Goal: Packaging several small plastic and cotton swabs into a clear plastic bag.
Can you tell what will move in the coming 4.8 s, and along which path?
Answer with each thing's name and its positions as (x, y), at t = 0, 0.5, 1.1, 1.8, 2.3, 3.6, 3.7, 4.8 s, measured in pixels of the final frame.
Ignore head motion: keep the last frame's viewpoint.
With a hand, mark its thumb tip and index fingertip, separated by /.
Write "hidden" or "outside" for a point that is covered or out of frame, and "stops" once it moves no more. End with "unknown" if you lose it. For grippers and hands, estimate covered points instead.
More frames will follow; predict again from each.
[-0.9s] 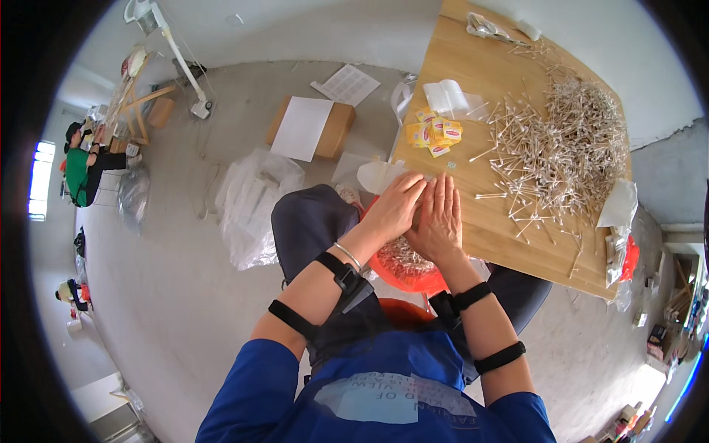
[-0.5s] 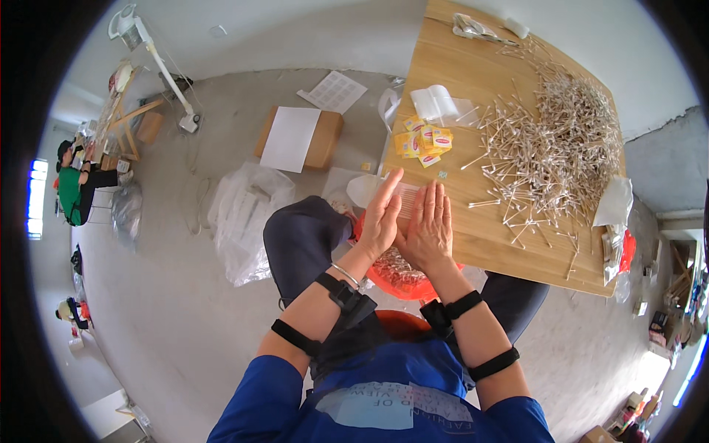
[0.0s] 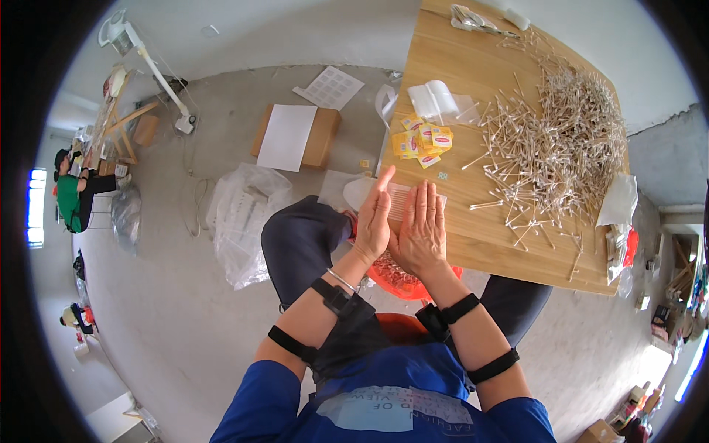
row of cotton swabs: (405, 202) (403, 202) (403, 199) (401, 198) (401, 198) (400, 197) (400, 197) (390, 201)
left hand: (386, 191)/(392, 170) (381, 195)/(386, 177) (405, 242)/(398, 214) (408, 241)/(399, 206) (407, 234)/(399, 200) (398, 221)/(399, 193) (396, 221)/(398, 193) (328, 172)/(327, 165)

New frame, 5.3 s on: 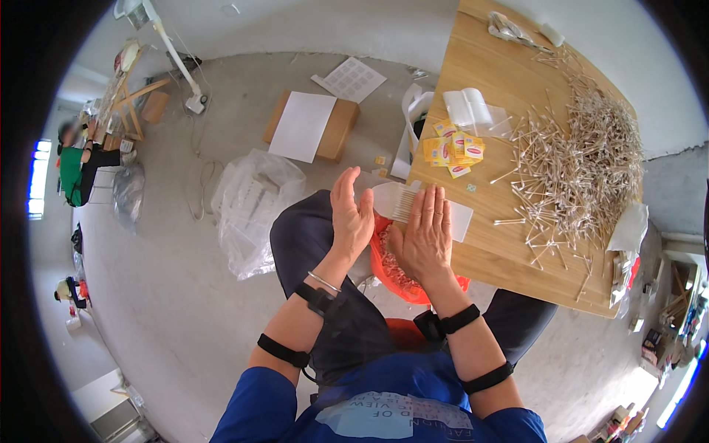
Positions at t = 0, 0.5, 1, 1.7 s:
left hand: (370, 190)/(356, 167) (363, 177)/(351, 162) (395, 217)/(391, 206) (377, 203)/(363, 188)

